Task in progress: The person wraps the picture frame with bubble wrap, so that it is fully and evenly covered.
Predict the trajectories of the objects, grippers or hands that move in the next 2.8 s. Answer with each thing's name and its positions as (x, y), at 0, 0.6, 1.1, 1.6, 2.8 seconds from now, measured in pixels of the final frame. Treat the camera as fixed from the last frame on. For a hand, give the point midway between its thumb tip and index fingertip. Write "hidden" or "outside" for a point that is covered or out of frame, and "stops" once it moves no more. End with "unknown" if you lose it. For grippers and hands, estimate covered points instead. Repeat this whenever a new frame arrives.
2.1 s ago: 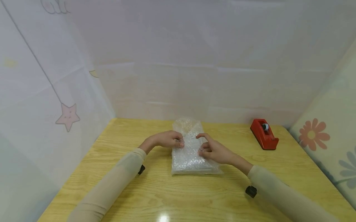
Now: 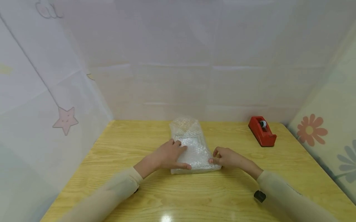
left hand: (184, 157) (192, 162) (191, 159) (190, 160) (191, 162)
right hand: (207, 159) (207, 164) (205, 157) (201, 127) (190, 120)

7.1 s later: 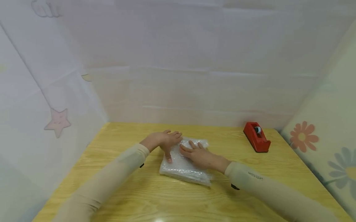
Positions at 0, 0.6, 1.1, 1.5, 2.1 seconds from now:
left hand: (174, 150) (170, 150) (173, 148) (174, 157) (176, 160)

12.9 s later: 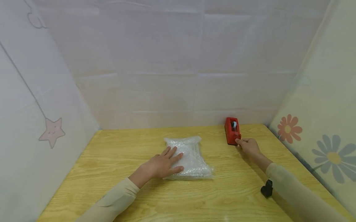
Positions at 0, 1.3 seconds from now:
right hand: (233, 144) (218, 149)

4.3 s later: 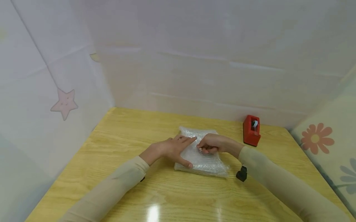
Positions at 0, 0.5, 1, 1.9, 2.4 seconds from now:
right hand: (195, 149) (195, 149) (195, 151) (198, 154) (203, 159)

